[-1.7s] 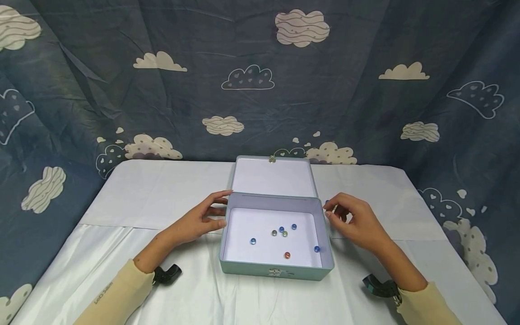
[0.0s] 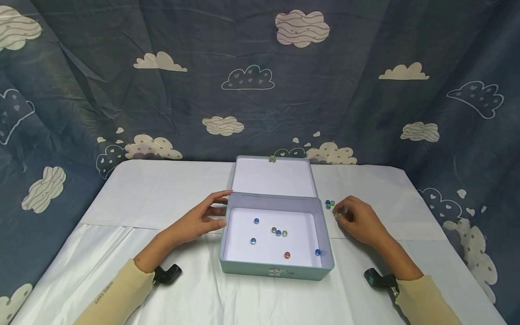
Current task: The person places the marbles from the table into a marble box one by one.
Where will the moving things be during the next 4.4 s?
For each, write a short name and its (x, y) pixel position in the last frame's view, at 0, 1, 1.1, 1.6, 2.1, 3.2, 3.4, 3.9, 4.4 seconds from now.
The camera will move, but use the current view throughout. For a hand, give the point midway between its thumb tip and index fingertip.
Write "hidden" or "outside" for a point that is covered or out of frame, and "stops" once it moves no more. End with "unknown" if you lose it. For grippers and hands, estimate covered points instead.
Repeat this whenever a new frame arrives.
yellow-green glass marble: (336, 214) (333, 212) (332, 213) (327, 222) (325, 225) (288, 233) stops
green glass marble: (332, 203) (332, 203) (332, 203) (332, 203) (332, 203) (332, 203) (332, 203) (333, 204) (334, 214)
right hand: (343, 213) (340, 212) (338, 214) (333, 221) (330, 226) (341, 206) (340, 206) (339, 207) (341, 213)

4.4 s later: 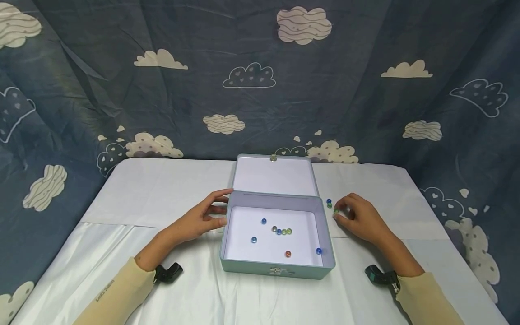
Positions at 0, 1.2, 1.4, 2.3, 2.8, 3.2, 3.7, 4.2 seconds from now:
green glass marble: (336, 213) (333, 211) (329, 213) (328, 218) (267, 226) stops

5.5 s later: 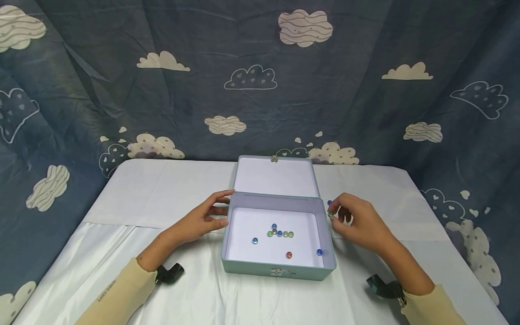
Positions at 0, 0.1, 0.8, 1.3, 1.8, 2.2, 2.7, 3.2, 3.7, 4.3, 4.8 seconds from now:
teal-green glass marble: (331, 215) (329, 216) (324, 222) (296, 237) stops
dark blue glass marble: (330, 202) (330, 202) (330, 202) (330, 202) (330, 202) (330, 202) (331, 204) (335, 214) (336, 213) (331, 218) (328, 222)
right hand: (338, 215) (337, 215) (333, 221) (338, 212) (342, 204) (337, 207) (339, 208) (340, 215) (342, 213) (337, 217) (334, 224)

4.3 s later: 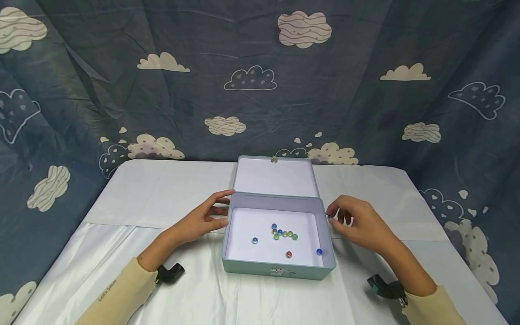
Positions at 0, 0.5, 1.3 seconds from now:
dark blue glass marble: (330, 218) (327, 222) (298, 242)

